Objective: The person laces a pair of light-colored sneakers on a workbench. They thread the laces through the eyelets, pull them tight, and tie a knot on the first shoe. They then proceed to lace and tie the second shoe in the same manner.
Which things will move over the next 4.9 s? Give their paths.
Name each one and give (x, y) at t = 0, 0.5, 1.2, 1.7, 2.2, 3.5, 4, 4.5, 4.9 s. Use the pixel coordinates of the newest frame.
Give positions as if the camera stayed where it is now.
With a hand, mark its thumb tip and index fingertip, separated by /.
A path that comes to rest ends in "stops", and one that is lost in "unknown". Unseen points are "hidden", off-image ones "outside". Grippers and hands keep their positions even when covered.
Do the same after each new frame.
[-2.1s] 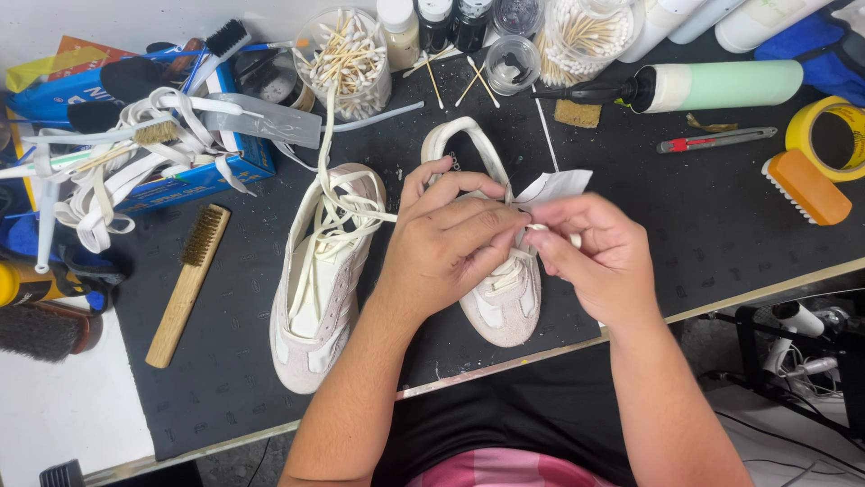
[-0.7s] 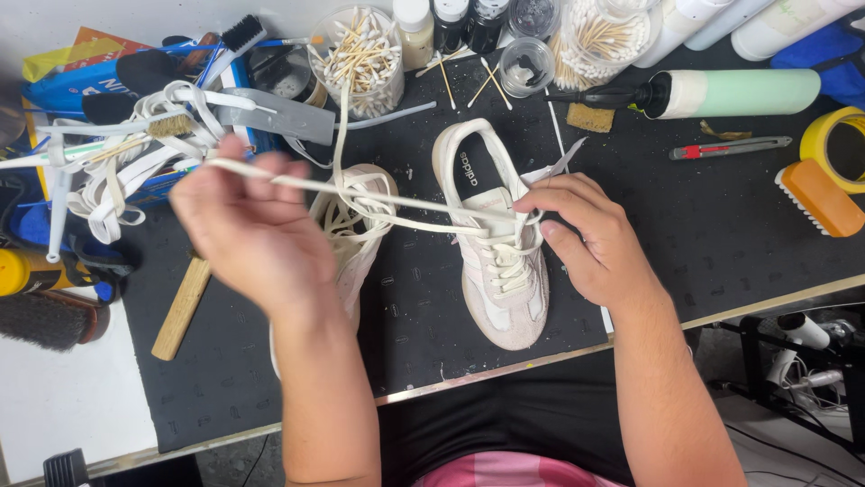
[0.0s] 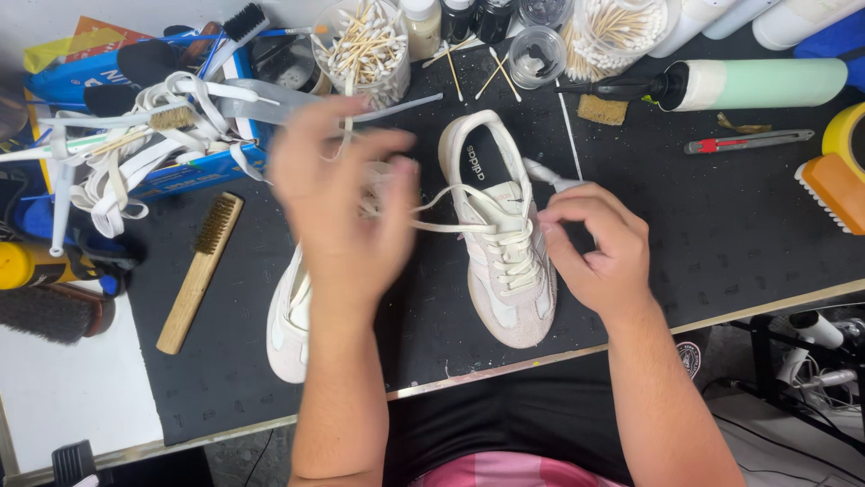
white and pink sneaker with paper tag: (499, 233) (504, 237) (503, 241) (496, 242) (497, 245) (501, 234) (515, 236) (517, 229) (520, 231)
cream shoelace: (487, 233) (515, 251) (513, 252) (506, 253) (502, 254) (512, 246) (522, 250) (521, 241) (531, 248)
left hand: (399, 173)/(389, 154) (509, 224)/(507, 210) (508, 220)/(502, 208) (509, 206)/(497, 209) (516, 202)/(496, 178) (504, 208)/(499, 176) (539, 215)/(512, 171) (521, 195)/(518, 161) (512, 247)/(547, 172)
right hand: (542, 222)/(545, 212) (531, 225)/(530, 228) (529, 223)/(519, 228) (524, 220)/(518, 232) (513, 267)/(533, 237) (481, 306)/(538, 205) (484, 302)/(551, 203) (484, 304)/(552, 200) (488, 303)/(557, 199)

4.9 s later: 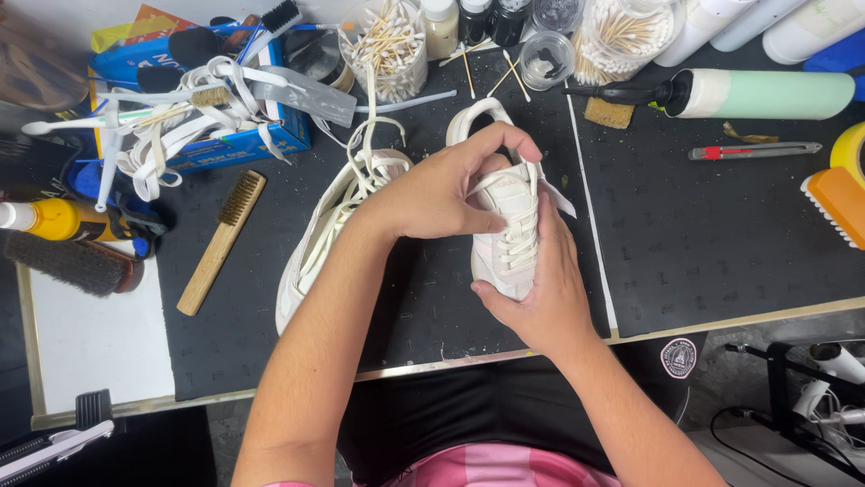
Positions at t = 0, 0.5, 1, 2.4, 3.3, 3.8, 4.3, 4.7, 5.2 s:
white and pink sneaker with paper tag: (503, 210) (503, 227) (511, 223) (503, 192) (495, 206) (502, 219) (432, 271) stops
cream shoelace: (518, 233) (517, 237) (526, 236) (432, 166) (508, 195) (519, 226) (458, 242) (472, 253) (476, 229)
left hand: (500, 231)/(537, 161) (501, 238)/(543, 154) (517, 240)/(561, 168) (282, 104)/(291, 80) (311, 211)/(304, 178) (523, 195)/(512, 180) (151, 288)/(200, 338) (156, 309)/(175, 312) (240, 265)/(236, 257)
right hand: (478, 288)/(548, 191) (482, 279)/(547, 192) (487, 272)/(550, 191) (491, 237)/(494, 195) (745, 150)/(760, 124) (543, 203)/(544, 180) (525, 300)/(519, 288) (539, 406)/(529, 406) (578, 320)/(564, 317)

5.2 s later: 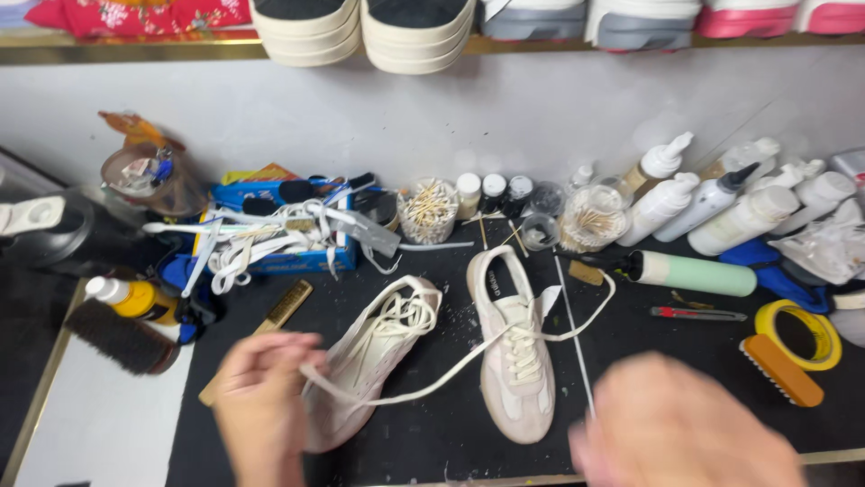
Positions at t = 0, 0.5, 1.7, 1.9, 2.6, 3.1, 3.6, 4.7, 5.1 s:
white and pink sneaker with paper tag: (512, 346) (527, 323) (532, 325) (530, 326) (533, 328) (531, 331) (533, 331) (541, 327) (541, 327)
cream shoelace: (500, 341) (527, 317) (551, 309) (552, 313) (547, 332) (547, 325) (552, 326) (552, 331) (546, 332)
left hand: (296, 346)/(294, 339) (501, 300)/(495, 285) (503, 297)/(517, 292) (504, 301)/(517, 294) (524, 323)/(528, 308) (522, 321)/(520, 302) (520, 308)/(525, 284) (399, 394)/(395, 383) (517, 372)/(514, 356)
right hand: (602, 414)/(594, 407) (526, 301)/(520, 288) (754, 274)/(748, 276) outside (567, 338)/(573, 315) (592, 319)/(596, 320) (618, 323)/(621, 317) (635, 334)/(629, 326) (632, 279)/(640, 282)

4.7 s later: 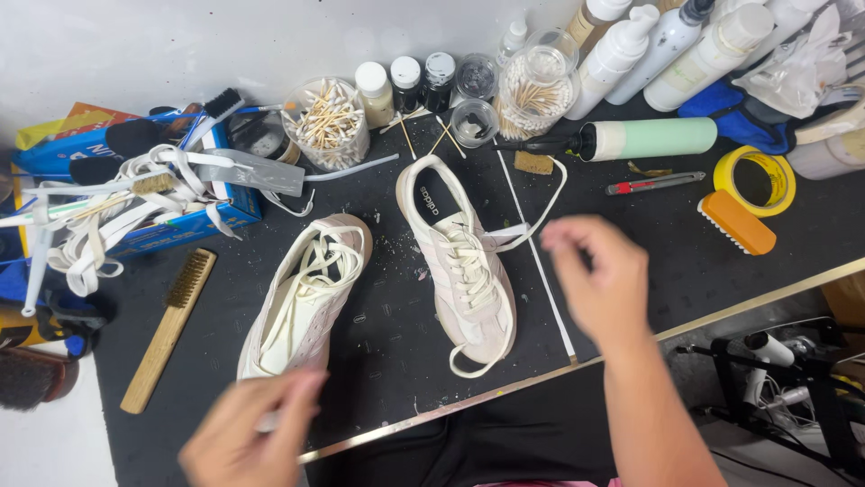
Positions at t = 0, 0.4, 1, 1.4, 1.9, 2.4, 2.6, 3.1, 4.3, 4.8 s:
cream shoelace: (472, 261) (475, 256) (475, 264) (471, 274) (464, 268) (466, 269) (468, 269) (467, 270) (436, 245) (449, 254)
left hand: (320, 380)/(313, 369) (435, 323)/(426, 308) (471, 278)/(452, 262) (464, 276)/(460, 255) (453, 243)/(467, 225) (477, 195)/(470, 189) (468, 213)/(461, 189) (457, 237)/(459, 206) (154, 190)/(166, 186) (353, 212)/(349, 196)
right hand: (554, 241)/(547, 233) (549, 176)/(558, 178) (509, 251)/(511, 240) (512, 270)/(513, 257) (491, 240)/(496, 238) (488, 232)/(504, 227) (484, 235)/(500, 230) (472, 231)/(490, 229) (480, 241)/(475, 214) (476, 252)/(464, 239)

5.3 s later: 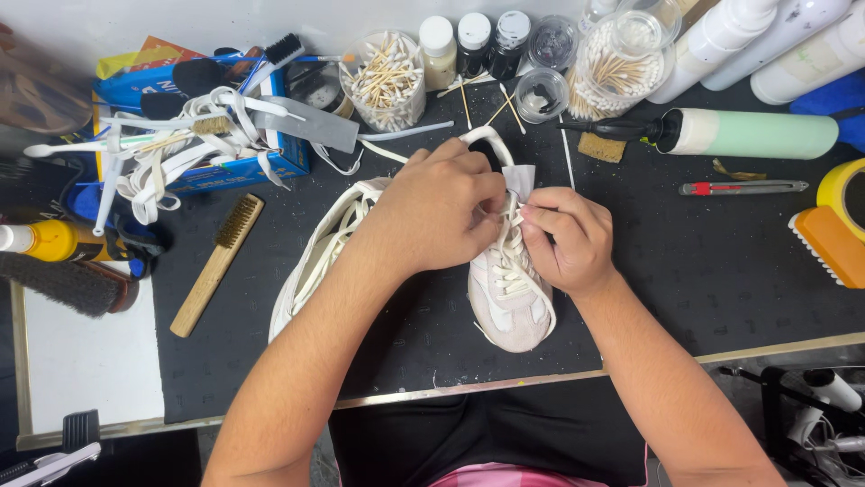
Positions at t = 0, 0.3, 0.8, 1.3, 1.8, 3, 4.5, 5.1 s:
cream shoelace: (511, 250) (507, 241) (500, 232) (501, 248) (506, 233) (494, 253) (505, 189) (538, 202)
left hand: (492, 226)/(484, 213) (470, 211)/(488, 188) (465, 167)/(463, 163) (486, 188)/(487, 180) (491, 219)/(490, 190) (479, 184)/(472, 173) (473, 121)/(455, 95) (480, 176)/(485, 164)
right hand: (520, 212)/(529, 210) (519, 213)/(532, 214) (515, 214)/(520, 212) (517, 230)/(508, 199) (515, 207)/(515, 206) (528, 210)/(531, 193) (487, 216)/(492, 204) (588, 179)/(602, 156)

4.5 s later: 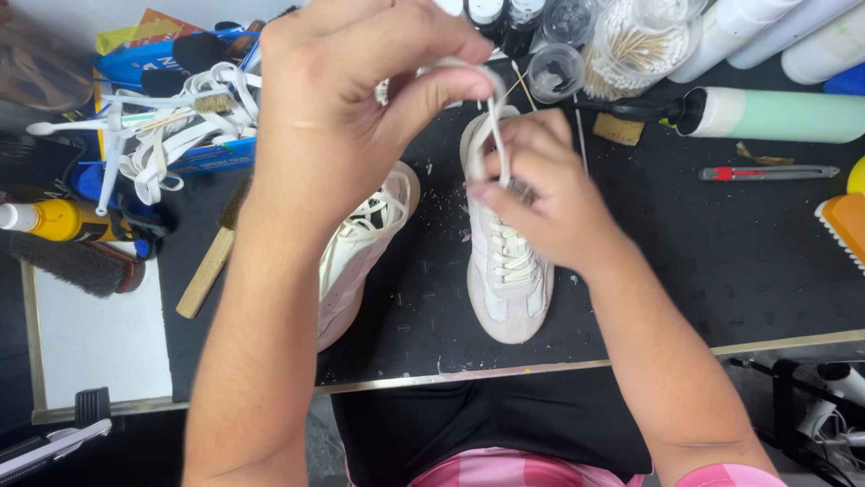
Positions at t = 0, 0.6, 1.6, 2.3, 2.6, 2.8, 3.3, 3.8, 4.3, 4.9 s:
white and pink sneaker with paper tag: (507, 237) (502, 230) (486, 220) (486, 228) (497, 217) (482, 203) (469, 209) (646, 223) (626, 223) (613, 202)
white and pink sneaker: (354, 257) (354, 257) (317, 248) (312, 254) (312, 254) (312, 254) (312, 254) (333, 252) (401, 235) (403, 242)
cream shoelace: (501, 162) (535, 179) (495, 202) (529, 209) (552, 191) (538, 179) (512, 187) (656, 208) (643, 210) (636, 195)
second cream shoelace: (373, 216) (373, 216) (373, 216) (373, 216) (373, 216) (373, 216) (373, 216) (361, 200) (396, 178) (382, 150)
left hand: (468, 83)/(448, 54) (477, 152)/(482, 139) (338, 304)/(274, 247) (496, 318)/(452, 241) (500, 327)/(467, 217) (507, 313)/(439, 206) (527, 333)/(462, 221) (359, 330)/(307, 284) (457, 304)/(389, 265) (400, 198)/(385, 171)
right hand: (483, 192)/(488, 179) (587, 153)/(601, 129) (498, 160)/(501, 142) (488, 225)/(505, 190) (526, 212)/(550, 178) (521, 244)/(541, 166) (545, 296)/(563, 223) (716, 257)/(734, 214) (604, 275)/(638, 266) (621, 254)/(690, 201)

